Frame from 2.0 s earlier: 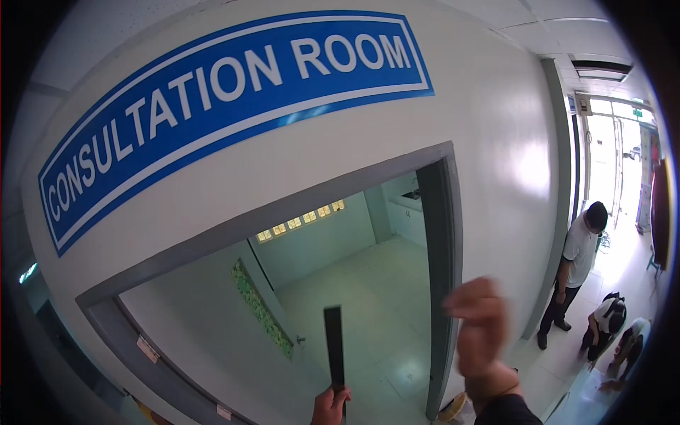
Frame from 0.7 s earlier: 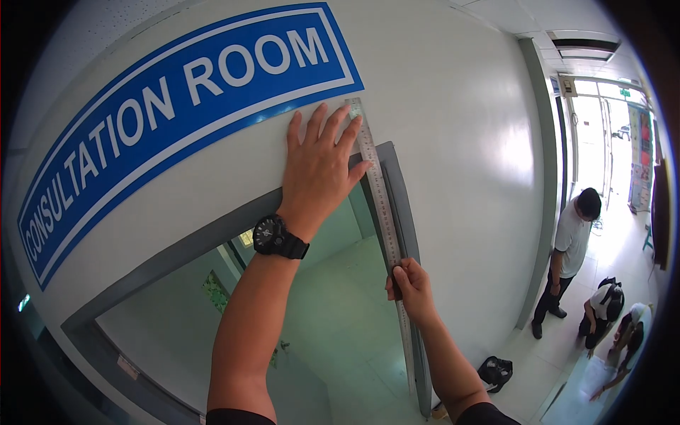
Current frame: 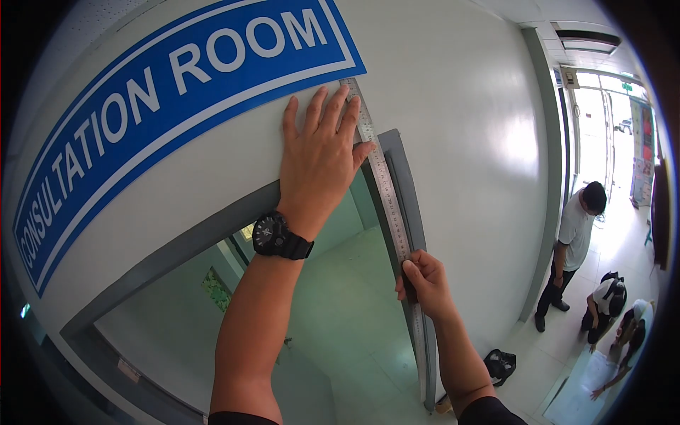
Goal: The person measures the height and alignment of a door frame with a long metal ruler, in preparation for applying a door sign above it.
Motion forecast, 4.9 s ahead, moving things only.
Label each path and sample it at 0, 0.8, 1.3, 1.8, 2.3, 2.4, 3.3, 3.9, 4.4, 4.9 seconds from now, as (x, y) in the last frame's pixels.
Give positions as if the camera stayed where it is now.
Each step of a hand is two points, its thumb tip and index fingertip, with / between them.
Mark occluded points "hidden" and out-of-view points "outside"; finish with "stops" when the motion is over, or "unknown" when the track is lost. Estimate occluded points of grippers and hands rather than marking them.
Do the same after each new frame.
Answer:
long metal ruler: (405, 260) (404, 255) (397, 248) (393, 244) (392, 239) (392, 242) (424, 261) (412, 262) (418, 249) (412, 216)
right hand: (406, 260)/(405, 270) (405, 251)/(406, 262) (395, 240)/(397, 250) (380, 212)/(385, 219) (374, 209)/(384, 213) (375, 210)/(386, 215) (399, 194)/(397, 203) (387, 192)/(385, 203) (401, 192)/(394, 206) (400, 165)/(393, 182)

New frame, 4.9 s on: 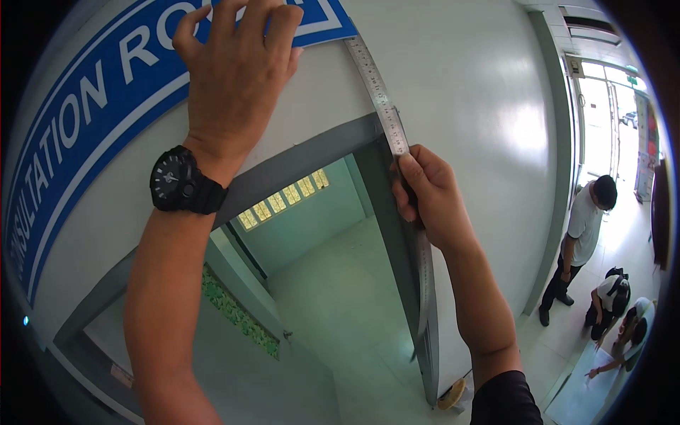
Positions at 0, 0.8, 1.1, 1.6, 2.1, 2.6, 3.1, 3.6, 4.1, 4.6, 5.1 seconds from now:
long metal ruler: (419, 218) (434, 188) (441, 180) (452, 175) (444, 168) (428, 139) (445, 131) (409, 141) (334, 263) (289, 286) (272, 303)
left hand: (293, 48)/(299, 18) (298, 52)/(290, 9) (294, 48)/(288, 3) (279, 48)/(286, 1) (275, 47)/(285, 4) (271, 43)/(282, 1) (277, 36)/outside (272, 26)/outside (209, 55)/(206, 7) (160, 118)/(107, 41) (160, 132)/(113, 67)
right hand: (403, 152)/(395, 174) (376, 71)/(372, 96) (379, 65)/(376, 91) (383, 62)/(385, 89) (387, 60)/(381, 82) (369, 32)/(363, 57) (372, 21)/(374, 46) (361, 36)/(359, 59) (284, 147)/(284, 172) (240, 178)/(242, 200) (230, 187)/(228, 206)

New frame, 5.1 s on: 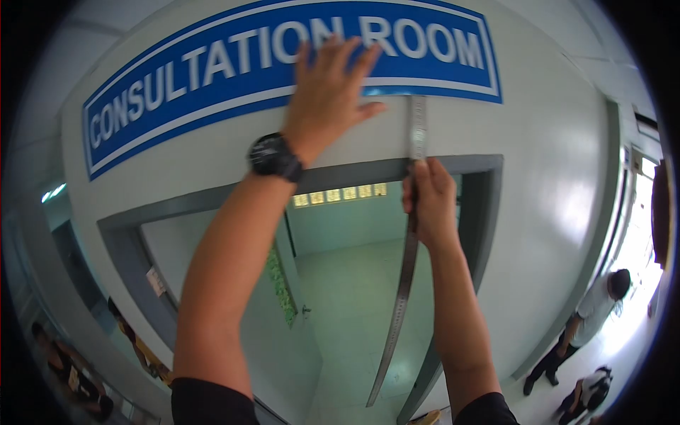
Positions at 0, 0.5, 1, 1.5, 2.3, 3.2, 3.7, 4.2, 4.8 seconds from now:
long metal ruler: (411, 239) (419, 233) (414, 235) (415, 234) (428, 257) hidden hidden hidden hidden
left hand: (382, 105)/(378, 47) (402, 87)/(406, 56) (398, 86)/(409, 60) (389, 100)/(400, 58) (379, 86)/(367, 51) (303, 129)/(280, 83) unknown
right hand: (418, 161)/(409, 171) (421, 157)/(413, 174) (420, 159)/(411, 175) (418, 152)/(411, 169) (425, 149)/(418, 158) (396, 154)/(397, 153) unknown

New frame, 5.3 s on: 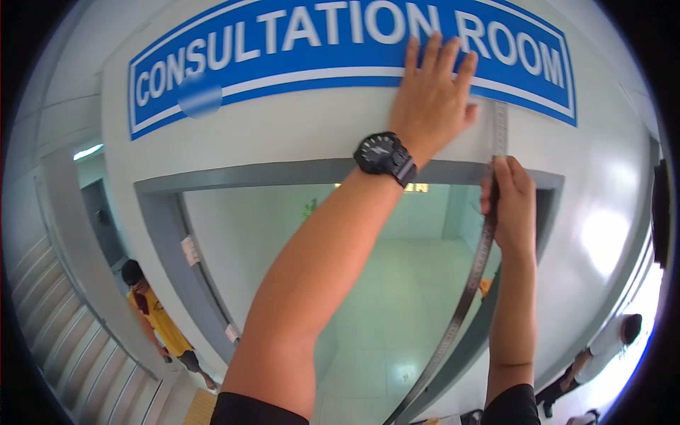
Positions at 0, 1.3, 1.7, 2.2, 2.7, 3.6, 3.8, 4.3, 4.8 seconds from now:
long metal ruler: (486, 242) (493, 238) (491, 248) (493, 238) (472, 237) (461, 218) (465, 214) (468, 217) (468, 232)
left hand: (474, 106)/(476, 58) (478, 83)/(475, 52) (474, 85)/(475, 54) (472, 84)/(473, 55) (462, 82)/(473, 57) (443, 86)/(453, 47) (442, 80)/(451, 44) (445, 79)/(452, 43) (440, 81)/(456, 46)
right hand: (498, 156)/(490, 173) (496, 151)/(487, 165) (498, 153)/(489, 169) (495, 150)/(485, 168) (483, 153)/(476, 169) (465, 92)/(454, 107) stops

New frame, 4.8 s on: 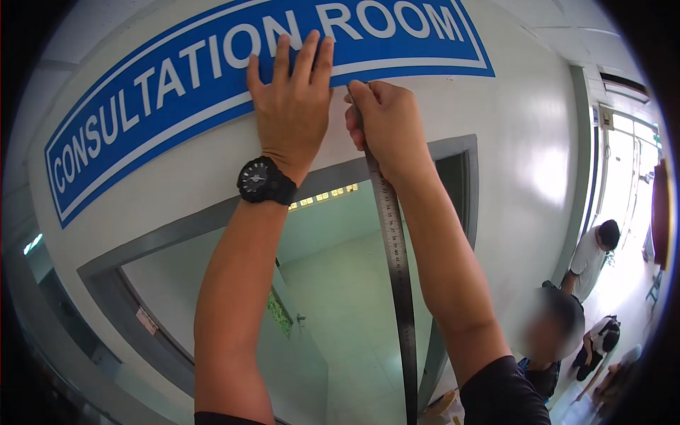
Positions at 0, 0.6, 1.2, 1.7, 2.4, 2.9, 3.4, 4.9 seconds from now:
long metal ruler: (392, 228) (375, 224) (375, 225) (379, 220) (388, 224) (392, 225) (396, 230) (219, 290)
blue CONSULTATION ROOM sign: (218, 57) (218, 57) (216, 72) (224, 62) (216, 52) (219, 49) (223, 47) (208, 57)
left hand: (324, 82)/(332, 41) (289, 99)/(279, 43) (212, 117)/(200, 71) (191, 126)/(168, 82) (174, 113)/(165, 81) (178, 116)/(167, 83) (171, 131)/(148, 98) (159, 143)/(130, 111)
right hand: (353, 84)/(346, 106) (351, 83)/(339, 99) (361, 71)/(345, 93) (360, 69)/(345, 88) (359, 62)/(348, 86) (359, 63)/(351, 84) (363, 66)/(352, 85) (172, 125)/(168, 156)

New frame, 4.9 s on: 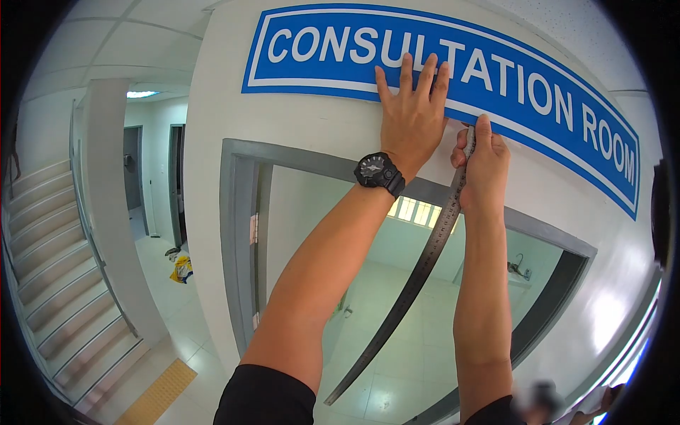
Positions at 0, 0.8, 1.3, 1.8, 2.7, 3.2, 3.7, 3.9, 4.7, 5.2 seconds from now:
long metal ruler: (431, 255) (431, 249) (435, 265) (434, 255) (439, 255) stops
blue CONSULTATION ROOM sign: (494, 76) (495, 68) (471, 57) (478, 59) (489, 69) (491, 65) (487, 64) (488, 69) (503, 64) (506, 40)
left hand: (441, 109)/(447, 68) (441, 103)/(446, 64) (413, 96)/(407, 55) (337, 101)/(303, 61) (315, 92)/(314, 60) (313, 92)/(311, 60) (308, 90)/(309, 59) (304, 88)/(307, 54) (305, 89)/(300, 53) (293, 81)/(294, 44)
right hand: (486, 116)/(464, 131) (486, 115)/(464, 127) (481, 117)/(467, 125) (488, 115)/(475, 123) (484, 114)/(461, 124) (483, 115)/(459, 125) (484, 116)/(461, 126) (483, 114)/(461, 128) (485, 112)/(470, 139) (490, 102)/(474, 133)

